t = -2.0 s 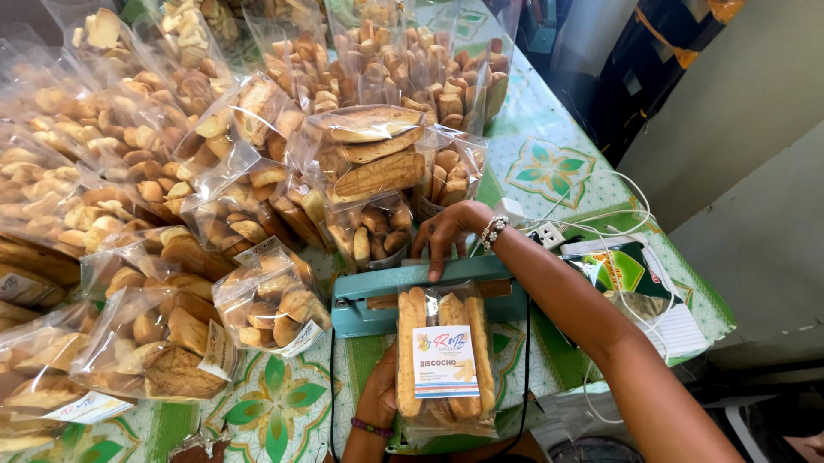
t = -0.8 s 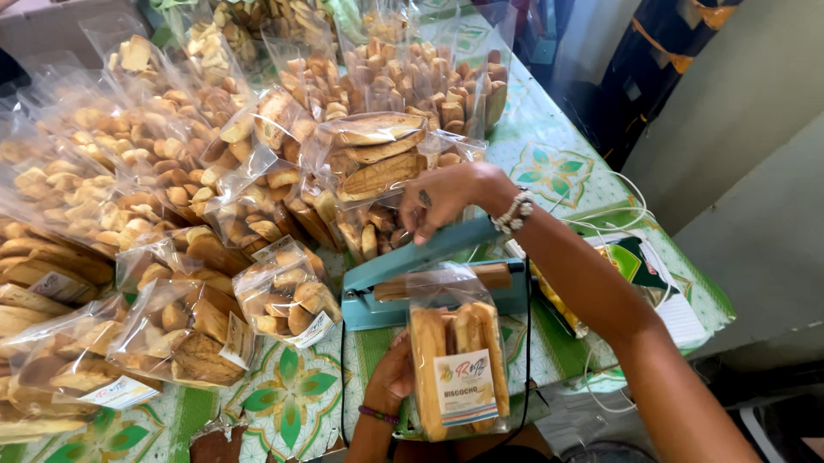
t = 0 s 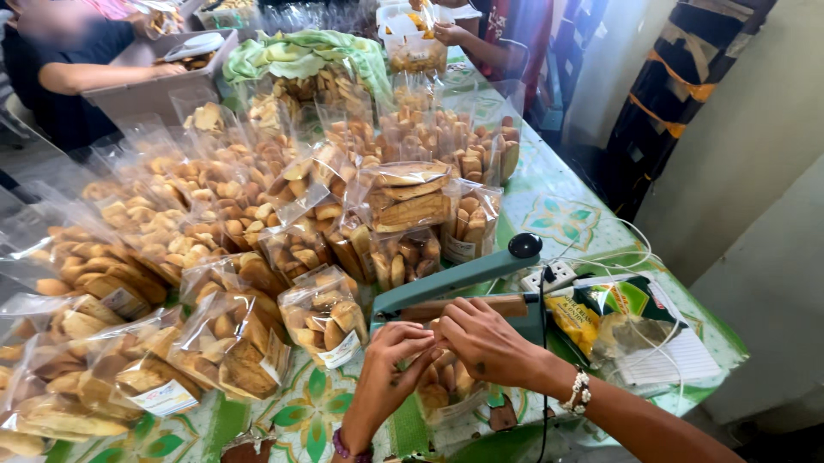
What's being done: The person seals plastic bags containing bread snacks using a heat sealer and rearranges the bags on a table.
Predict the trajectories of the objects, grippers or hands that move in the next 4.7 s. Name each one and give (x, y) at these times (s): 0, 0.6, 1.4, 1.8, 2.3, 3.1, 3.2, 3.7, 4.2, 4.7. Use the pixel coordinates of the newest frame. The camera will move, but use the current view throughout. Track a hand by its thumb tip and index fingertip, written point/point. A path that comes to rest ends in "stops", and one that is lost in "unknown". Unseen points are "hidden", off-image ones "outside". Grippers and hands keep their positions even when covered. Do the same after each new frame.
clear bag of biscocho bread sticks: (448, 379) (454, 381) (442, 370) (427, 364) (440, 406) (132, 456) stops
clear bag of biscocho bread sticks: (109, 273) (109, 273) (109, 273) (109, 273) (109, 273) (109, 273) (109, 273) (111, 277) (94, 232) (413, 354)
left hand: (438, 357)/(434, 339) (432, 356)/(421, 354) (422, 375)/(389, 371) (398, 392)/(395, 360) (424, 436)/(408, 359) outside (35, 432)/(32, 434) (68, 239)/(55, 237) (12, 125)/outside (409, 415)/(382, 359)
right hand: (446, 346)/(443, 335) (451, 352)/(459, 334) (460, 367)/(495, 341) (478, 372)/(440, 347) (474, 393)/(431, 352) (156, 386)/(140, 358) (173, 369)/(159, 342) (180, 371)/(177, 340) (147, 316)/(196, 188) (441, 416)/(445, 299)

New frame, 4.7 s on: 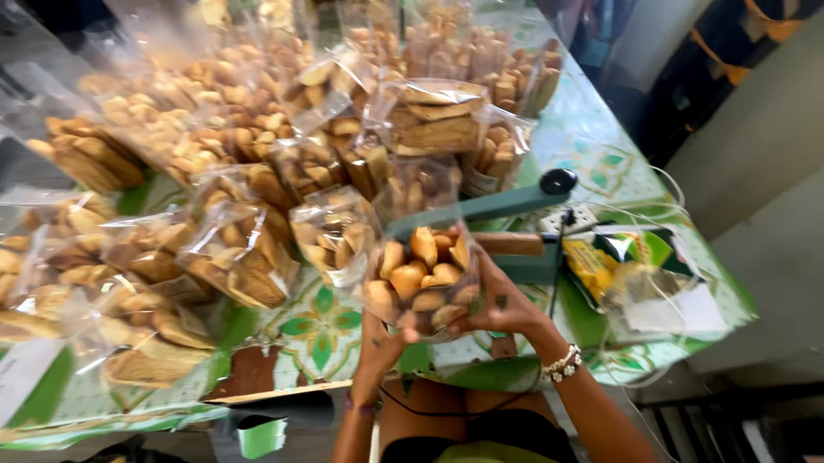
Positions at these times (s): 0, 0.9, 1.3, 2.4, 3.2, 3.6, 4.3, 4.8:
clear bag of biscocho bread sticks: (422, 277) (466, 304) (471, 313) (463, 316) (448, 302) (442, 308) (436, 289) (432, 286)
left hand: (419, 328)/(394, 276) (469, 236)/(497, 223) (500, 247)/(528, 234) (456, 255)/(505, 244) (477, 324)/(439, 324) (444, 274)/(414, 307) (391, 257)/(396, 241) (381, 236)/(388, 232)
right hand: (450, 333)/(466, 224) (499, 273)/(485, 266) (513, 289)/(494, 277) (509, 341)/(485, 326) (441, 315)/(445, 293) (404, 282)/(406, 277) (467, 228)/(458, 213) (456, 229)/(450, 223)

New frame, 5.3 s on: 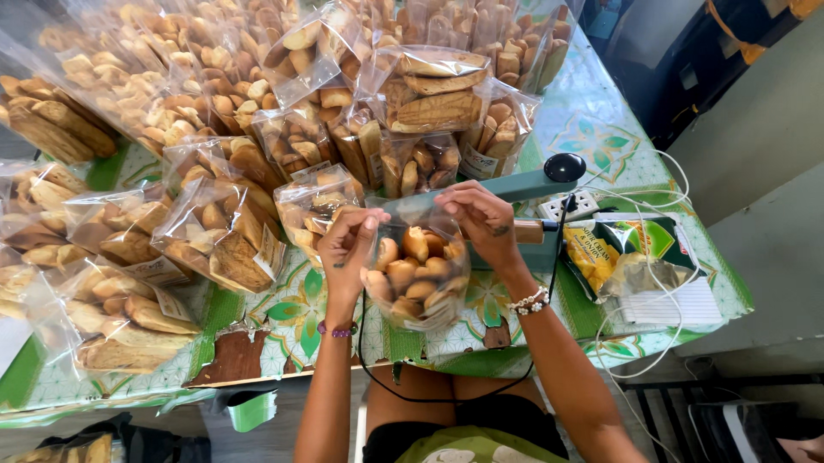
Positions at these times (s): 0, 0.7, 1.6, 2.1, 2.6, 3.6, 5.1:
clear bag of biscocho bread sticks: (415, 273) (420, 273) (422, 269) (428, 268) (432, 276) (419, 279) (420, 276)
left hand: (372, 220)/(379, 214) (378, 230)/(378, 210) (366, 237)/(386, 218) (390, 232)/(400, 209) (403, 241)/(413, 230) (384, 227)/(382, 211) (393, 243)/(398, 236)
right hand: (448, 207)/(442, 201) (453, 209)/(448, 208) (463, 226)/(452, 212) (457, 229)/(441, 214) (443, 233)/(438, 222) (441, 218)/(447, 197) (433, 232)/(427, 220)

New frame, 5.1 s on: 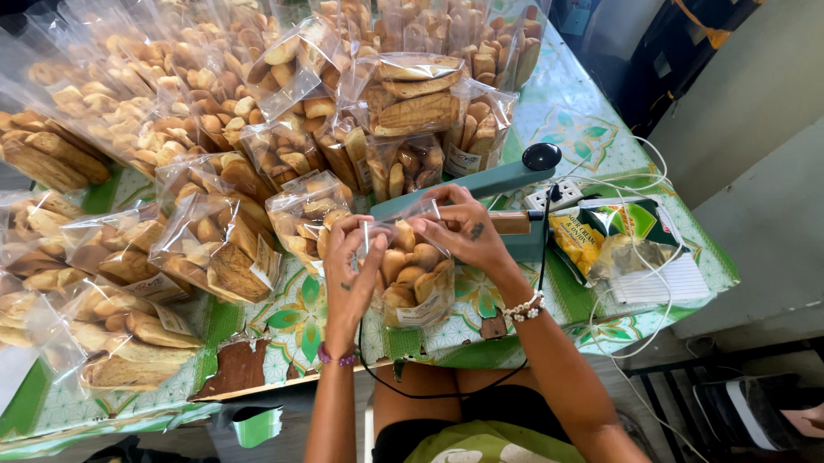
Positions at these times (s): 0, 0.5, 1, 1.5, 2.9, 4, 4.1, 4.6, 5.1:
left hand: (382, 241)/(387, 236) (377, 239)/(383, 231) (375, 240)/(374, 227) (370, 240)/(370, 227) (366, 246)/(361, 238) (371, 250)/(372, 245) (373, 252)/(373, 245) (374, 250)/(376, 243) (369, 247)/(367, 242)
right hand: (421, 229)/(414, 219) (430, 230)/(425, 217) (429, 228)/(427, 213) (430, 228)/(427, 215) (431, 240)/(421, 227) (402, 222)/(394, 222) (397, 224)/(392, 221) (410, 243)/(403, 224) (398, 228)/(393, 220)

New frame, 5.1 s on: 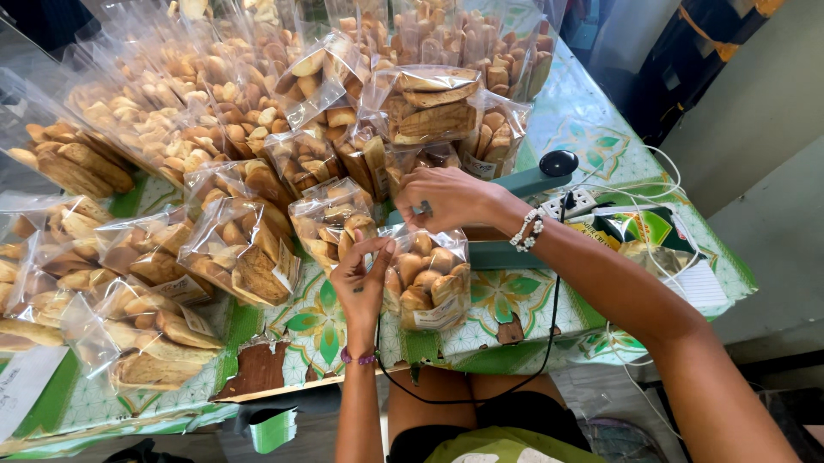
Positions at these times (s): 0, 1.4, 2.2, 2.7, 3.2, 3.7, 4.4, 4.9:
clear bag of biscocho bread sticks: (429, 280) (429, 281) (423, 280) (424, 280) (434, 275) (502, 328) (497, 289) (486, 281)
left hand: (390, 245)/(388, 241) (387, 255)/(382, 243) (394, 245)/(379, 203) (396, 248)/(384, 210) (382, 258)/(361, 222) (439, 289)/(498, 277) (454, 247)/(498, 251) (438, 262)/(477, 267)
right hand: (418, 228)/(413, 220) (431, 234)/(424, 231) (431, 239)/(420, 230) (429, 245)/(422, 232) (439, 250)/(436, 244) (519, 248)/(515, 247) (502, 217)/(504, 207) (481, 205)/(480, 207)

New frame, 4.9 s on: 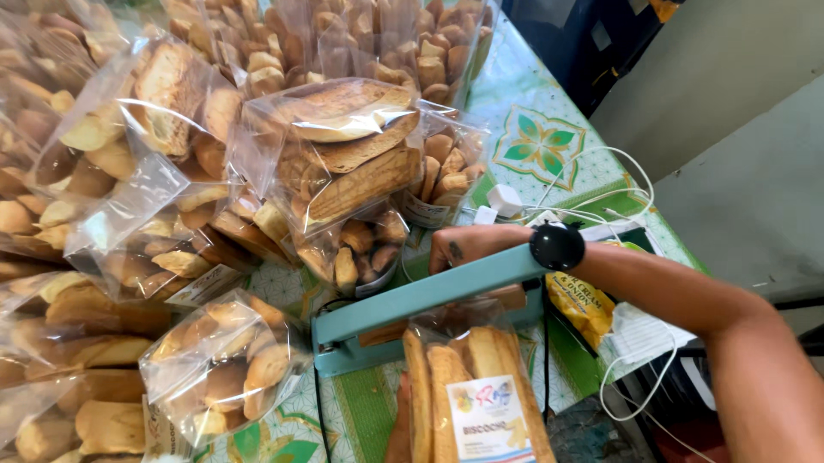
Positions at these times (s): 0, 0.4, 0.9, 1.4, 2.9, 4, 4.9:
clear bag of biscocho bread sticks: (476, 396) (474, 377) (482, 406) (484, 410) (490, 403) stops
teal heat sealer: (431, 306) (431, 306) (424, 318) (436, 325) (447, 326) hidden (445, 327)
left hand: (405, 361)/(453, 348) (408, 358)/(457, 350) (406, 372)/(463, 365) (412, 376)/(463, 361) (417, 370)/(469, 351) stops
right hand: (457, 302)/(453, 296) (447, 279)/(439, 284) (429, 272)/(432, 268) (453, 289)/(441, 295) (447, 314)/(421, 285) unknown

